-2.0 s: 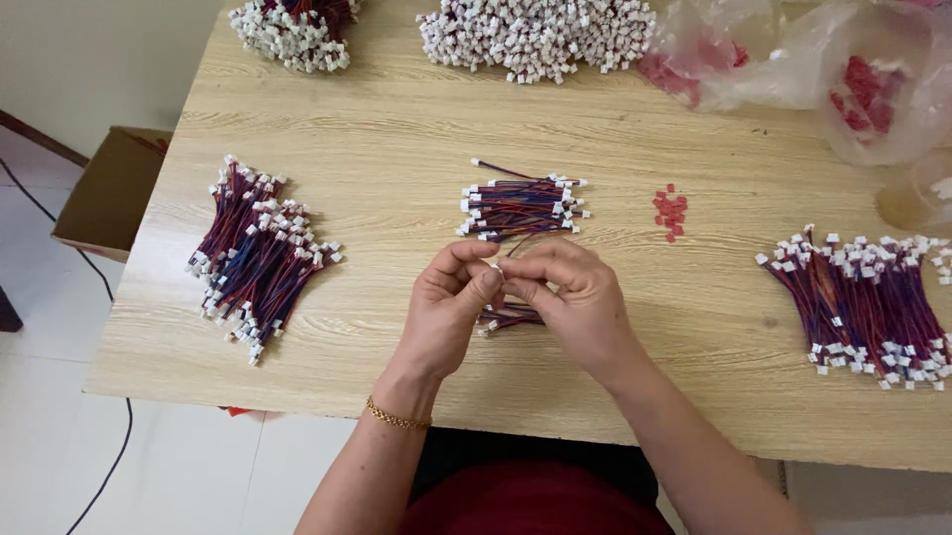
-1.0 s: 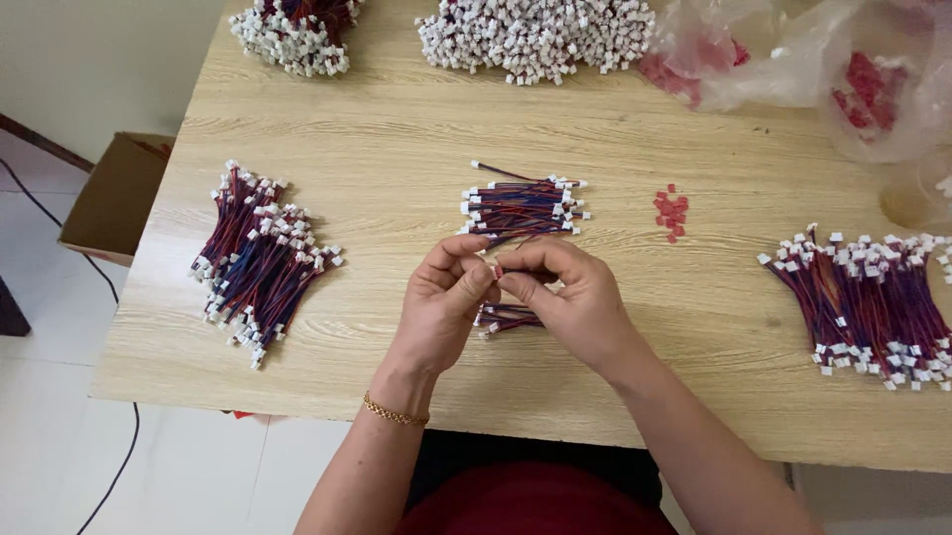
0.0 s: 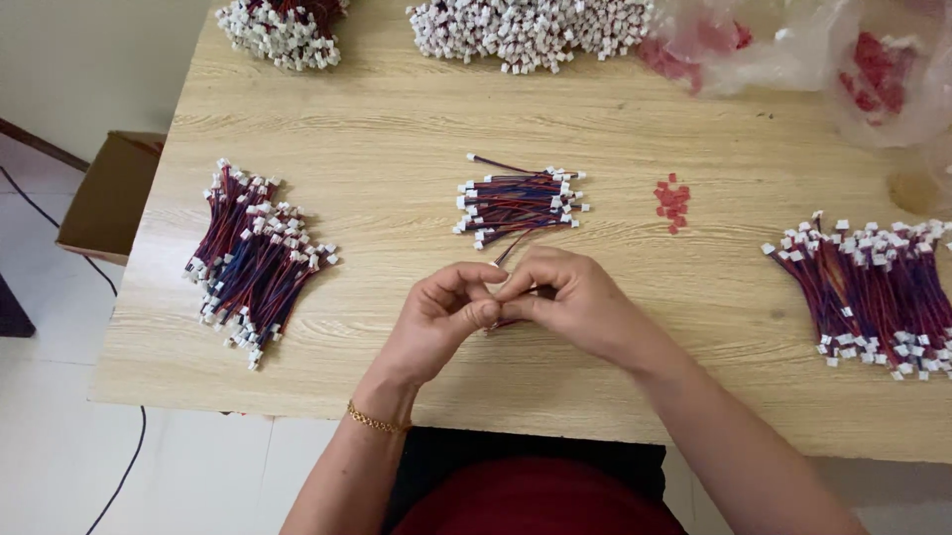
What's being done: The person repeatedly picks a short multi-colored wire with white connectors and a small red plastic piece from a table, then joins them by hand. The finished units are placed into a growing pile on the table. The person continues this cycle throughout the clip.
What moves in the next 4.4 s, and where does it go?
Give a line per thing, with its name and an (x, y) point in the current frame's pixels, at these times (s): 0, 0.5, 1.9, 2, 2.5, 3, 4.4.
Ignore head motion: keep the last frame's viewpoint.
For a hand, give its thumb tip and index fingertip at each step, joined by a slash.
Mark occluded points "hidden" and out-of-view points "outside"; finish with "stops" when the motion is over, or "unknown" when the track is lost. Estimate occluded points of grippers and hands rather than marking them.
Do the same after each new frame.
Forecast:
short wire with white connectors: (533, 294) (507, 294) hidden hidden hidden hidden hidden
short wire with white connectors: (510, 168) (510, 168) (521, 250) (523, 248) (533, 250) (522, 244) (538, 287)
small red plastic piece: hidden hidden hidden (513, 279) (501, 271) (492, 280) hidden
left hand: (501, 305)/(501, 274) (452, 192)/(453, 175) (469, 255)/(474, 244) (472, 259)/(476, 247) (479, 266)/(475, 251) (481, 273)/(475, 250) (483, 267)/(484, 251)
right hand: (495, 308)/(496, 299) (513, 293)/(500, 287) (551, 269)/(549, 252) (521, 275)/(519, 260) (504, 278)/(500, 258) (495, 281)/(488, 273) (508, 295)/(500, 289)

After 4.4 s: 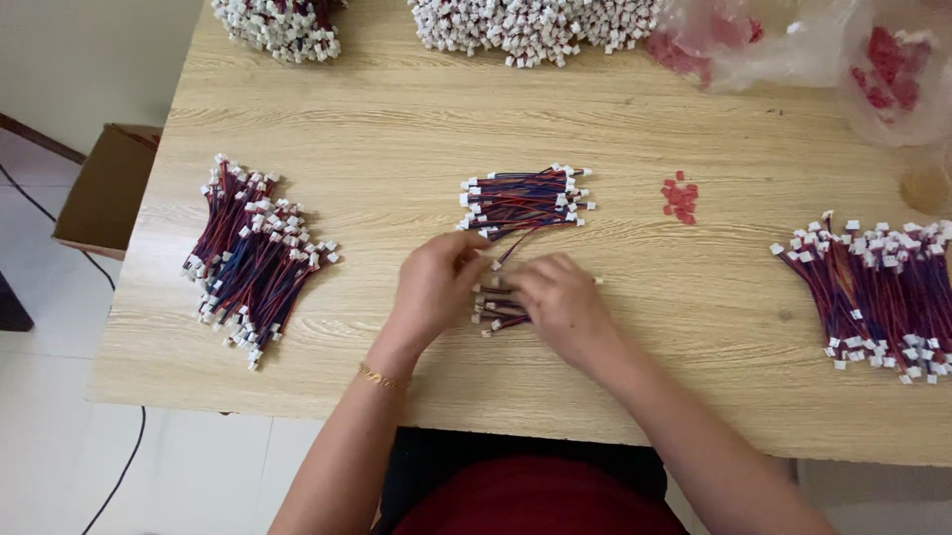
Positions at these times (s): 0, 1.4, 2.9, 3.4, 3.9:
short wire with white connectors: hidden (548, 235) (553, 256) (530, 278) (533, 281)
small red plastic piece: hidden (665, 192) (504, 274) (498, 277) hidden
left hand: (485, 262)/(486, 245) (503, 235)/(500, 223) (494, 271)/(492, 254) (488, 267)/(484, 254) (495, 284)/(490, 273)
right hand: (511, 291)/(503, 284) (662, 206)/(672, 204) (508, 277)/(503, 269) (495, 278)/(493, 267) (504, 289)/(505, 281)

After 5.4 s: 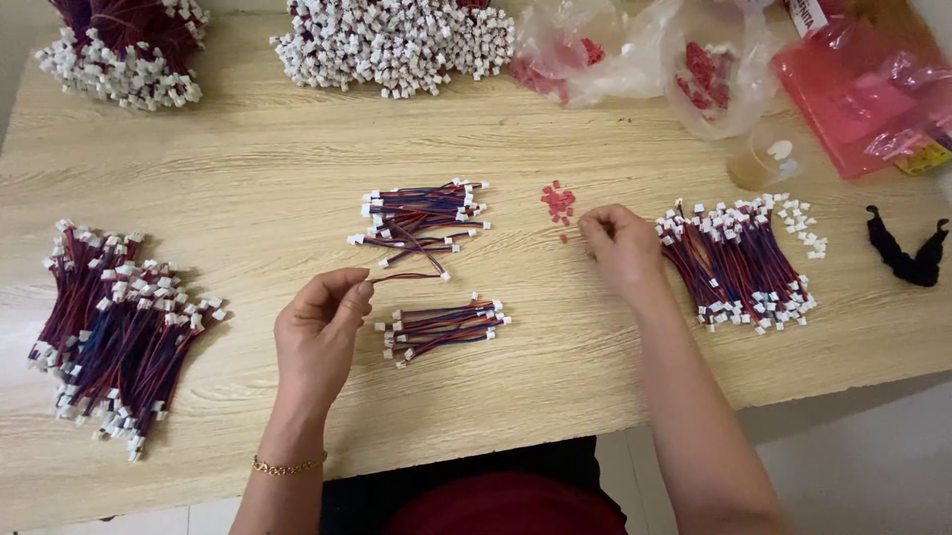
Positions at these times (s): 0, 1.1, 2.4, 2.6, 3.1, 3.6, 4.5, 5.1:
short wire with white connectors: (405, 276) (414, 282) (424, 306) (422, 306) (426, 308) (434, 314) hidden hidden
short wire with white connectors: hidden hidden hidden hidden hidden hidden (405, 239) (414, 280)
small red plastic piece: (582, 223) (418, 289) (390, 310) (389, 309) (393, 310) hidden hidden hidden
left hand: (367, 286)/(364, 274) (380, 295)/(376, 280) (387, 305)/(381, 281) (384, 306)/(380, 282) (393, 307)/(389, 287) (406, 328)/(403, 302) (365, 240)/(359, 225) (376, 303)/(374, 285)
right hand: (583, 225)/(584, 224) (420, 300)/(422, 277) (394, 316)/(391, 306) (394, 315)/(390, 301) (396, 314)/(391, 306) (399, 335)/(399, 327) (572, 227)/(577, 218) (563, 225)/(567, 226)

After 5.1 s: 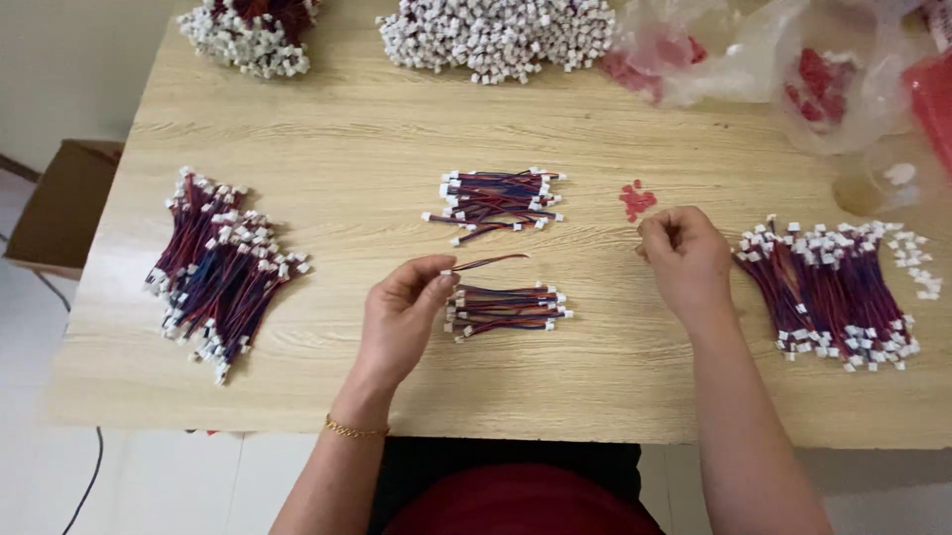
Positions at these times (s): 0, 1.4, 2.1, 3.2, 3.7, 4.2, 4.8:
short wire with white connectors: (491, 260) (503, 288) (505, 293) hidden hidden hidden hidden
short wire with white connectors: hidden hidden hidden (474, 229) (487, 261) (508, 254) (505, 284)
small red plastic piece: (643, 227) (473, 284) (473, 291) hidden hidden hidden hidden
small red plastic piece: hidden (648, 225) (648, 225) (657, 226) (634, 229) (477, 291) (458, 283)
left hand: (452, 277)/(452, 260) (459, 282)/(456, 270) (464, 284)/(459, 266) (433, 237)/(430, 223) (442, 266)/(446, 255) (453, 270)/(450, 253) (462, 280)/(458, 261)
right hand: (647, 227)/(651, 228) (474, 294)/(471, 278) (479, 293)/(470, 285) (657, 227)/(667, 220) (638, 231)/(639, 234) (485, 300)/(480, 281) (472, 283)/(463, 274)

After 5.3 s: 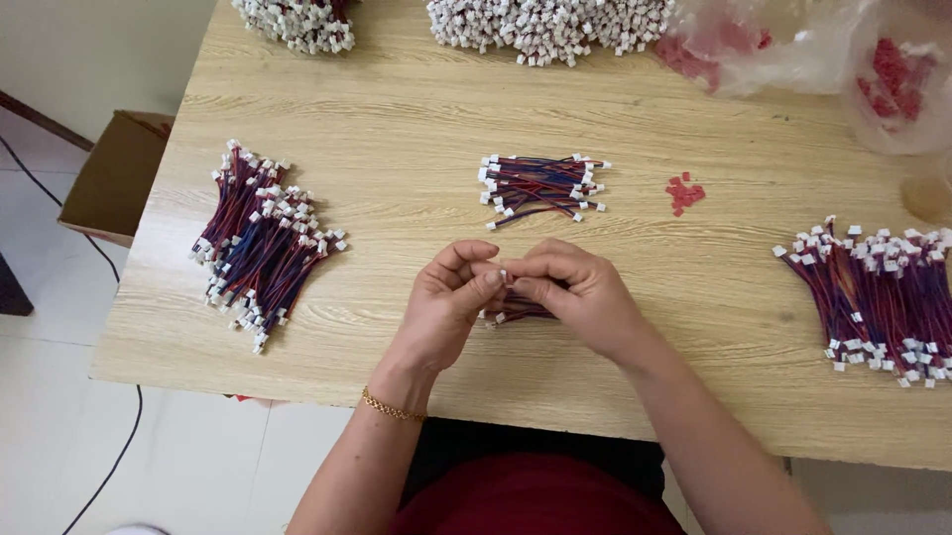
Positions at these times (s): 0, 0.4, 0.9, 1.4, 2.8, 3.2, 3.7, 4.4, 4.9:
short wire with white connectors: (533, 210) (533, 210) (541, 210) (539, 227) (558, 259) (562, 268) (554, 285) hidden hidden
small red plastic piece: hidden hidden hidden (692, 204) (530, 260) (532, 264) hidden hidden hidden
left hand: (500, 275)/(496, 254) (508, 283)/(508, 264) (499, 233)/(495, 218) (488, 226)/(491, 216) (517, 260)/(511, 236) (523, 260)/(516, 235) (522, 297)/(520, 270) (503, 192)/(505, 182) (495, 166)/(503, 160)
right hand: (511, 283)/(506, 273) (508, 286)/(508, 276) (677, 229)/(681, 219) (692, 212)/(699, 216) (531, 272)/(530, 256) (534, 268)/(532, 262) (516, 300)/(517, 293) (651, 217)/(645, 201) (689, 175)/(699, 180)

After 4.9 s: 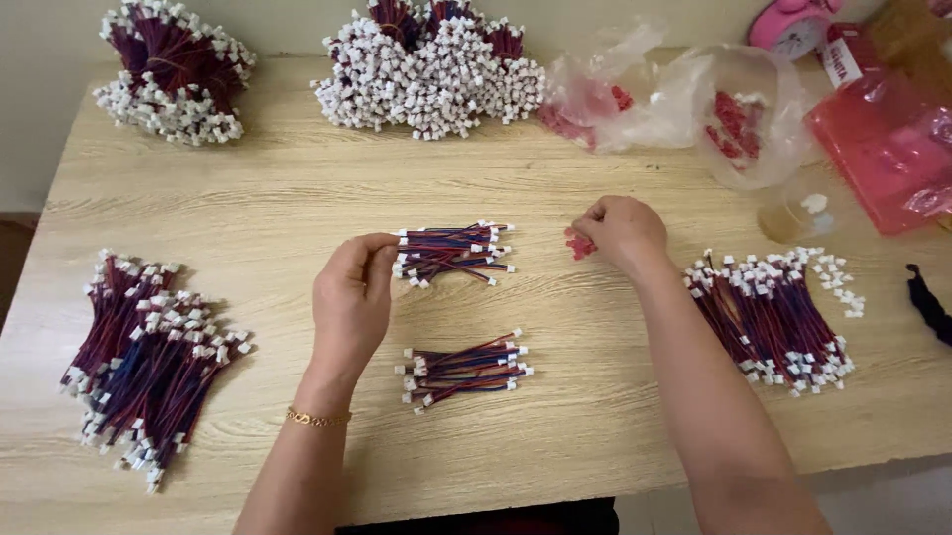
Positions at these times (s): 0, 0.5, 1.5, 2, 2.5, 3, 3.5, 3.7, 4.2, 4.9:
short wire with white connectors: (443, 242) (421, 290) (433, 336) (440, 348) (454, 362) (453, 374) (439, 360) hidden hidden hidden
short wire with white connectors: hidden hidden hidden hidden hidden hidden hidden hidden (430, 252) (440, 300)
small red plastic piece: hidden (586, 224) (434, 350) (423, 356) (418, 367) (420, 382) hidden hidden hidden hidden
small red plastic piece: hidden hidden hidden hidden hidden hidden hidden hidden (568, 237) (492, 301)
left hand: (387, 248)/(395, 241) (365, 309)/(364, 292) (398, 343)/(402, 326) (402, 346)/(396, 326) (410, 360)/(402, 334) (415, 373)/(403, 340) (390, 329)/(390, 305) (378, 270)/(382, 251) (384, 258)/(383, 246) (393, 318)/(391, 304)
right hand: (577, 227)/(587, 229) (590, 223)/(594, 220) (445, 356)/(441, 345) (426, 360)/(424, 348) (417, 373)/(415, 364) (416, 387)/(410, 378) (412, 363)/(408, 356) (461, 349)/(452, 343) (576, 242)/(582, 235) (492, 308)/(493, 287)

